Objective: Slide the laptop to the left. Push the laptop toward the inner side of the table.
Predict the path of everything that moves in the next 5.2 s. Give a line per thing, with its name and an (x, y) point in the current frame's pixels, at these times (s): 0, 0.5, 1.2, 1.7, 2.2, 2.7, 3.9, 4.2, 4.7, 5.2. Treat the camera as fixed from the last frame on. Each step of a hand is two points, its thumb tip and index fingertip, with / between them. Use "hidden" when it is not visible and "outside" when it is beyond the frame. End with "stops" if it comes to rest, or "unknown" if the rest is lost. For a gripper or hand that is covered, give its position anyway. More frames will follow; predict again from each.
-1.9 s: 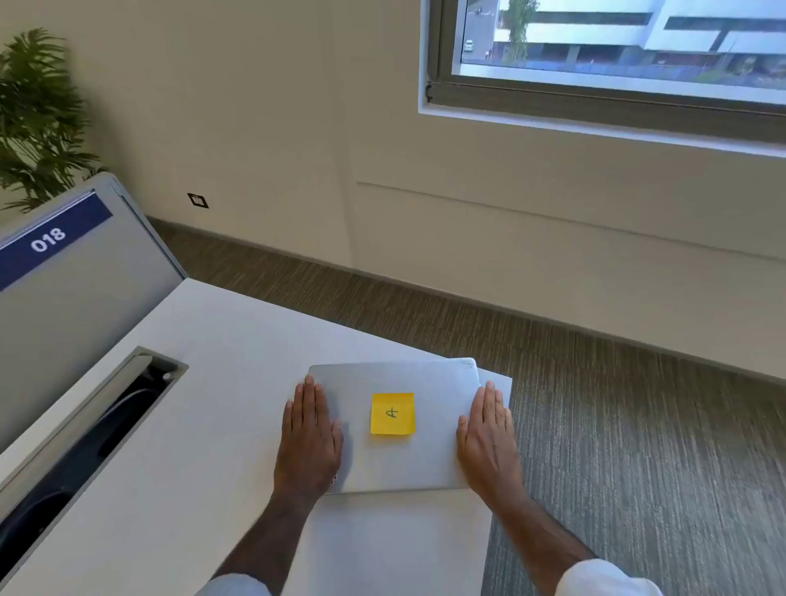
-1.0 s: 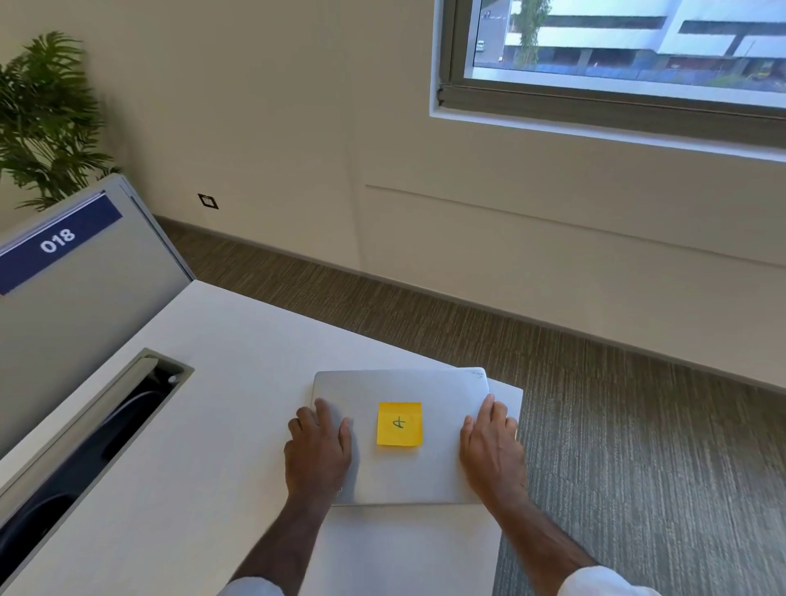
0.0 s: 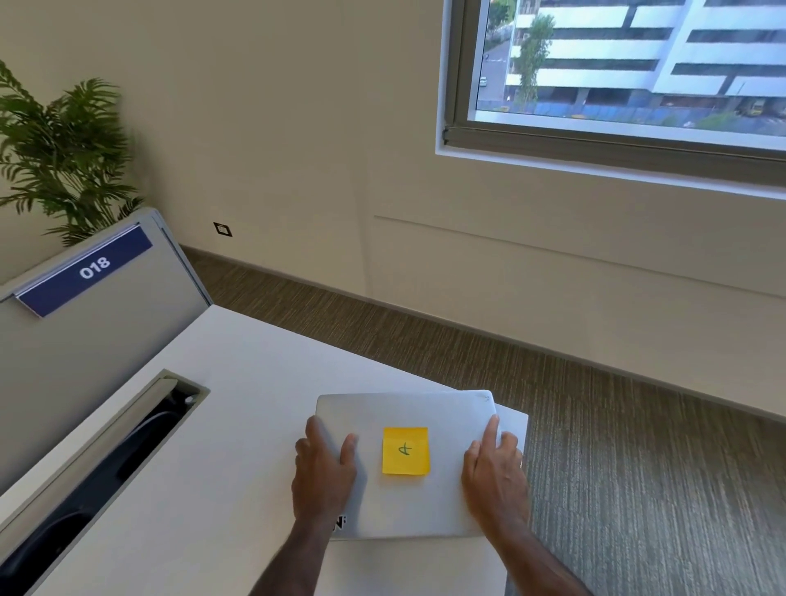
silver laptop with yellow sticky note: (407, 461) (382, 472) (301, 518) (210, 586) outside outside outside outside outside outside
left hand: (352, 438)/(321, 426) (324, 453)/(291, 446) (225, 511)/(183, 505) outside outside outside outside outside outside outside
right hand: (477, 447)/(497, 424) (459, 450)/(478, 423) (382, 471)/(405, 436) (305, 512)/(330, 466) (217, 587)/(247, 527) outside outside outside outside outside

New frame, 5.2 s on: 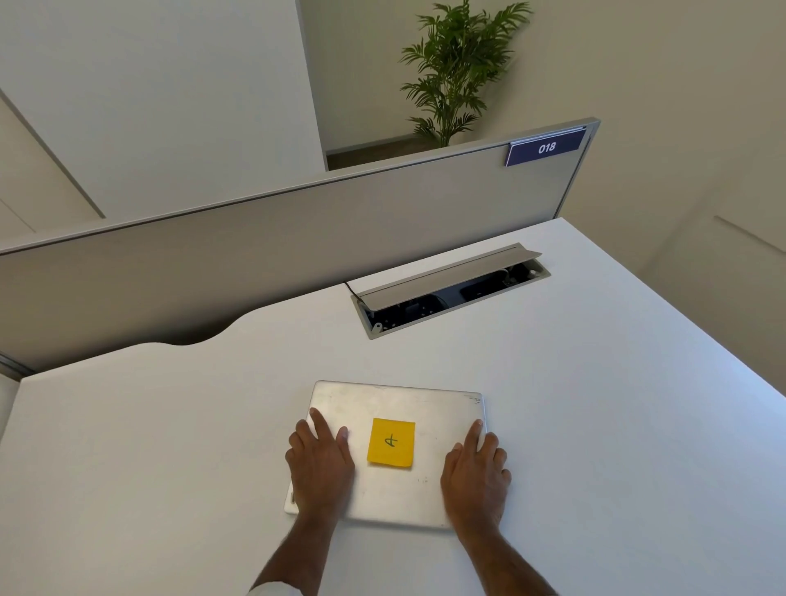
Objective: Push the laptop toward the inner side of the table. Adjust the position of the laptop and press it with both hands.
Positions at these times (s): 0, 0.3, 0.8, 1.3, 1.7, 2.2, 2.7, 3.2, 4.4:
silver laptop with yellow sticky note: (392, 451) (393, 451) (392, 452) (393, 451) (395, 454) (388, 454) (360, 461) (366, 452) (367, 459)
left hand: (341, 438)/(312, 431) (350, 433)/(316, 425) (357, 428)/(318, 419) (352, 426)/(318, 420) (347, 420)/(312, 412) (334, 425)/(297, 420) (297, 453)/(257, 460) (300, 463)/(259, 457) (302, 476)/(265, 470)
right hand: (455, 460)/(478, 440) (455, 459)/(480, 439) (450, 454)/(478, 435) (443, 450)/(476, 437) (448, 446)/(480, 432) (441, 438)/(469, 419) (409, 428)/(432, 399) (413, 422)/(433, 392) (414, 432)/(434, 402)

